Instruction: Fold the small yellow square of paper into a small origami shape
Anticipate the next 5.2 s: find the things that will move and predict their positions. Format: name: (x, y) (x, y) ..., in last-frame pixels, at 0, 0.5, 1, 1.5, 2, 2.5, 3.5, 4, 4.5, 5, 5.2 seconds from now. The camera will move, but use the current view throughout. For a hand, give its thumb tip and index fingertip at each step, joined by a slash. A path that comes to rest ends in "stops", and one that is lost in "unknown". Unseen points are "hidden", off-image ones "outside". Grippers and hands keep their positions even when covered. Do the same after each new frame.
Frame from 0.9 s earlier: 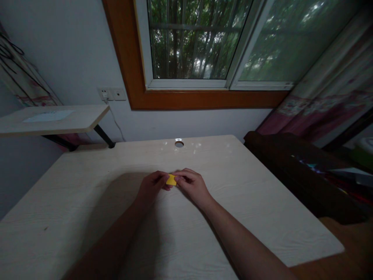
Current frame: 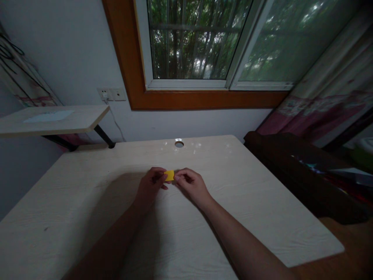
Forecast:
small yellow folded paper: (170, 176) (170, 176) (170, 176) (171, 178) (171, 178) (171, 180) (173, 181) (173, 179) (173, 186) (174, 187) (172, 183)
left hand: (167, 175)/(164, 172) (167, 175)/(164, 173) (166, 175)/(163, 175) (168, 176)/(165, 177) (168, 177)/(164, 176) (170, 178)/(167, 176) (170, 179)/(170, 176) (170, 179)/(169, 178) (171, 182)/(170, 183) (170, 184)/(169, 188) (168, 180)/(167, 184)
right hand: (176, 178)/(176, 177) (176, 179)/(175, 177) (176, 179)/(175, 177) (176, 180)/(176, 181) (176, 181)/(177, 181) (176, 178)/(175, 178) (176, 178)/(175, 177) (177, 177)/(175, 179) (175, 181)/(173, 185) (175, 180)/(174, 185) (173, 181)/(174, 182)

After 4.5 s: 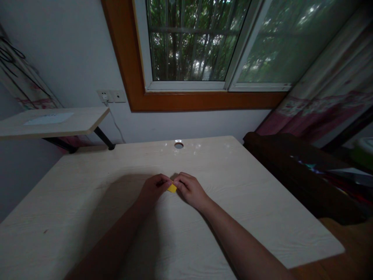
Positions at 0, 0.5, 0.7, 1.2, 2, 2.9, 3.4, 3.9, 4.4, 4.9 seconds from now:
small yellow folded paper: (173, 187) (174, 189) (172, 185) (172, 183) (172, 187) (171, 183) (171, 179) (167, 175) (169, 177) (171, 180)
left hand: (171, 183)/(170, 184) (170, 185)/(169, 189) (168, 181)/(167, 185) (169, 180)/(168, 185) (170, 182)/(169, 190) (168, 179)/(167, 187) (168, 178)/(167, 185) (165, 176)/(164, 182) (166, 177)/(166, 181) (169, 179)/(167, 180)

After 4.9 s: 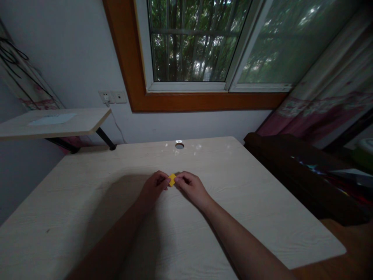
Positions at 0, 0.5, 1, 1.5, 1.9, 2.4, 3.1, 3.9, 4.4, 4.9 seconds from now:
left hand: (170, 179)/(168, 180) (170, 180)/(172, 178) (172, 183)/(170, 170) (167, 177)/(165, 169) (167, 178)/(165, 169) (168, 179)/(167, 172) (171, 183)/(171, 182) (171, 182)/(167, 181) (173, 185)/(170, 183) (174, 185)/(170, 183)
right hand: (176, 179)/(175, 181) (176, 179)/(175, 182) (179, 176)/(176, 179) (177, 180)/(177, 172) (176, 182)/(177, 174) (176, 182)/(174, 181) (176, 181)/(175, 179) stops

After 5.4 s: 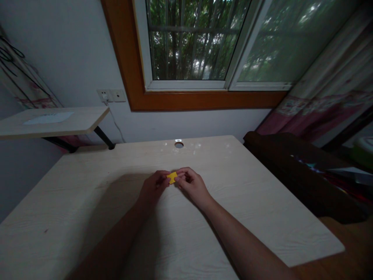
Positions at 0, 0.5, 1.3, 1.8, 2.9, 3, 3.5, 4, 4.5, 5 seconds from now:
left hand: (169, 180)/(170, 175) (171, 181)/(171, 183) (167, 178)/(166, 173) (168, 178)/(168, 178) (168, 178)/(168, 177) (168, 178)/(168, 177) (170, 180)/(168, 179) (169, 180)/(169, 178) (170, 180)/(170, 182) (167, 178)/(168, 180)

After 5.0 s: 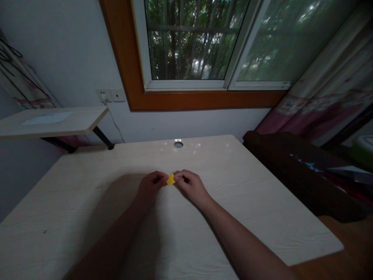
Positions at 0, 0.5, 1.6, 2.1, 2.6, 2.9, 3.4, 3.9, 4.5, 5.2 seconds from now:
left hand: (167, 178)/(167, 180) (169, 178)/(169, 182) (169, 178)/(169, 180) (166, 177)/(165, 169) (169, 181)/(167, 170) (169, 181)/(167, 171) (170, 183)/(168, 171) (169, 182)/(169, 172) stops

